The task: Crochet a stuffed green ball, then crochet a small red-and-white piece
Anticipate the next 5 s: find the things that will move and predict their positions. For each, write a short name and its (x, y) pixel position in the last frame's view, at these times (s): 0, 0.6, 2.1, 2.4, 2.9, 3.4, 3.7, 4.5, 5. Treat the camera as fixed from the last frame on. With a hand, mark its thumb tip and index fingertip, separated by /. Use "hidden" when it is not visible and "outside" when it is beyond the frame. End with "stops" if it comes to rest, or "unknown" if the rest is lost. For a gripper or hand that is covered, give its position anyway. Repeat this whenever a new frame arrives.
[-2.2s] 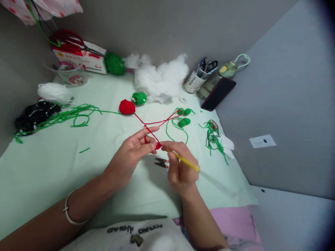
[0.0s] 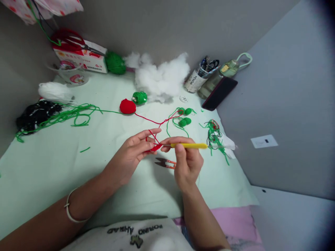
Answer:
yellow-handled crochet hook: (193, 146) (188, 150) (195, 142) (170, 161) (195, 151) (192, 148) (177, 164) (193, 142) (192, 144)
left hand: (158, 142)/(161, 130) (164, 145)/(167, 137) (158, 140)/(156, 124) (159, 142)/(152, 121) (157, 139)/(155, 124) (160, 141)/(163, 131) (162, 142)/(162, 129) (160, 140)/(158, 126) (161, 142)/(159, 126)
right hand: (177, 144)/(167, 142) (171, 143)/(164, 142) (181, 141)/(173, 140) (164, 148)/(157, 140) (175, 148)/(167, 143) (177, 143)/(168, 141) (164, 150)/(154, 143) (179, 139)/(172, 138) (176, 142)/(169, 141)

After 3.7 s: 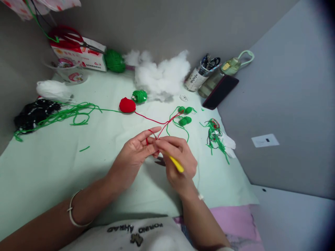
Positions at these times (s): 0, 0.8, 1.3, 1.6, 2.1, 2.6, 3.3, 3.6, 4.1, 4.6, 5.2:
yellow-handled crochet hook: (177, 164) (194, 142) (192, 143) (191, 154) (184, 159) (192, 142) (194, 155) (190, 147) (197, 140) (183, 157) (197, 144)
small red crochet piece: (158, 149) (157, 144) (158, 145) (158, 146) (161, 145) (163, 143) (160, 144) (160, 145) (158, 144) (158, 148) (155, 143)
left hand: (162, 142)/(162, 128) (160, 140)/(158, 125) (161, 141)/(159, 125) (160, 140)/(166, 136) (163, 146)/(159, 124) (164, 144)/(164, 128) (158, 139)/(164, 131) (163, 143)/(166, 130) (158, 139)/(161, 130) (160, 141)/(161, 128) (156, 137)/(159, 131)
right hand: (164, 150)/(154, 143) (180, 138)/(172, 137) (176, 141)/(169, 140) (174, 147)/(168, 141) (166, 147)/(161, 141) (177, 138)/(173, 137) (176, 148)/(168, 142) (173, 142)/(166, 140) (187, 137)/(178, 138) (164, 148)/(158, 142) (184, 140)/(177, 139)

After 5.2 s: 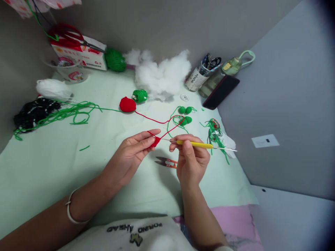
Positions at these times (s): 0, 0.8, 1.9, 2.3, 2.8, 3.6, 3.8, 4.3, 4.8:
yellow-handled crochet hook: (198, 144) (180, 162) (186, 141) (186, 140) (185, 147) (187, 150) (185, 148) (184, 149) (184, 151)
small red crochet piece: (156, 142) (158, 148) (160, 144) (162, 144) (164, 143) (167, 143) (167, 142) (163, 143) (162, 142)
left hand: (157, 137)/(159, 131) (161, 141)/(166, 134) (163, 144)/(163, 129) (163, 146)/(163, 129) (161, 144)/(161, 129) (155, 145)/(161, 131) (153, 143)/(159, 132) (156, 135)/(162, 126) (164, 145)/(160, 130)
right hand: (185, 140)/(178, 139) (167, 149)/(159, 144) (171, 138)/(168, 136) (171, 140)/(169, 135) (165, 140)/(166, 137) (164, 146)/(171, 143) (166, 144)/(173, 142) (163, 142)/(169, 142) (164, 141)/(170, 141)

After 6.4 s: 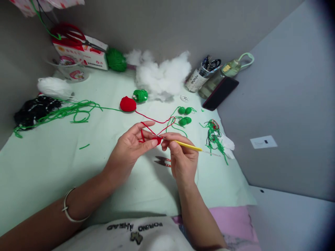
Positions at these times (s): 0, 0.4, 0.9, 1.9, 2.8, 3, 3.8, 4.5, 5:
yellow-handled crochet hook: (189, 146) (195, 143) (195, 153) (195, 153) (197, 152) (193, 155) (198, 149) (192, 146) (193, 141)
left hand: (159, 139)/(155, 124) (158, 138)/(155, 121) (159, 139)/(157, 127) (160, 143)/(158, 130) (158, 142)/(159, 130) (159, 142)/(159, 129) (156, 138)/(157, 125) (162, 144)/(159, 123) (161, 142)/(162, 128)
right hand: (171, 142)/(167, 138) (179, 139)/(171, 140) (173, 145)/(165, 146) (173, 145)/(166, 145) (174, 145)/(168, 145) (170, 147)/(163, 147) (179, 144)/(172, 143) (173, 142)/(167, 141) (177, 139)/(173, 138)

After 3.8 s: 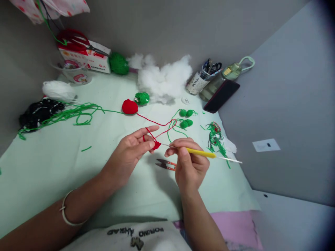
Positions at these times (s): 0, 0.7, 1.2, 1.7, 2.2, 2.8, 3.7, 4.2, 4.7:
yellow-handled crochet hook: (200, 153) (193, 150) (195, 144) (197, 146) (197, 152) (196, 153) (199, 153) (197, 154) (191, 156)
left hand: (157, 140)/(158, 127) (164, 147)/(160, 126) (162, 145)/(163, 131) (159, 141)/(160, 134) (156, 141)/(157, 140) (157, 142)/(155, 143) (156, 141)/(155, 140) (158, 142)/(155, 143) (162, 144)/(161, 140)
right hand: (180, 147)/(174, 146) (174, 145)/(169, 144) (179, 142)/(174, 141) (180, 142)/(173, 142) (178, 145)/(171, 144) (175, 147)/(169, 145) (179, 146)/(174, 143) (176, 148)/(170, 145) (169, 147)/(163, 144)

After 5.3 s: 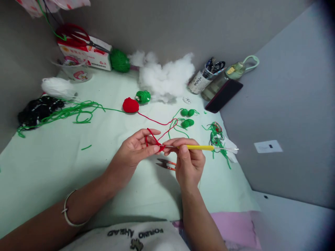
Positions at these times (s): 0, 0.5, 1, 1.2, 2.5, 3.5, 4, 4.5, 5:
yellow-handled crochet hook: (199, 147) (201, 157) (183, 176) (178, 182) (179, 175) (186, 145) (176, 151) (170, 155) (164, 157)
small red crochet piece: (160, 148) (160, 149) (159, 149) (162, 147) (161, 144) (163, 146) (157, 147) (149, 152) (148, 148)
left hand: (161, 144)/(159, 133) (161, 146)/(150, 118) (161, 149)/(154, 122) (164, 146)/(162, 130) (166, 150)/(158, 125) (164, 150)/(161, 130) (158, 151)/(155, 153) (146, 155)/(144, 158) (140, 148)/(132, 158)
right hand: (181, 145)/(173, 145) (178, 151)/(171, 150) (165, 155)/(156, 151) (165, 157)/(158, 151) (165, 152)/(157, 147) (166, 142)/(164, 140) (158, 149)/(159, 146) (150, 153)/(154, 150) (148, 151)/(148, 147)

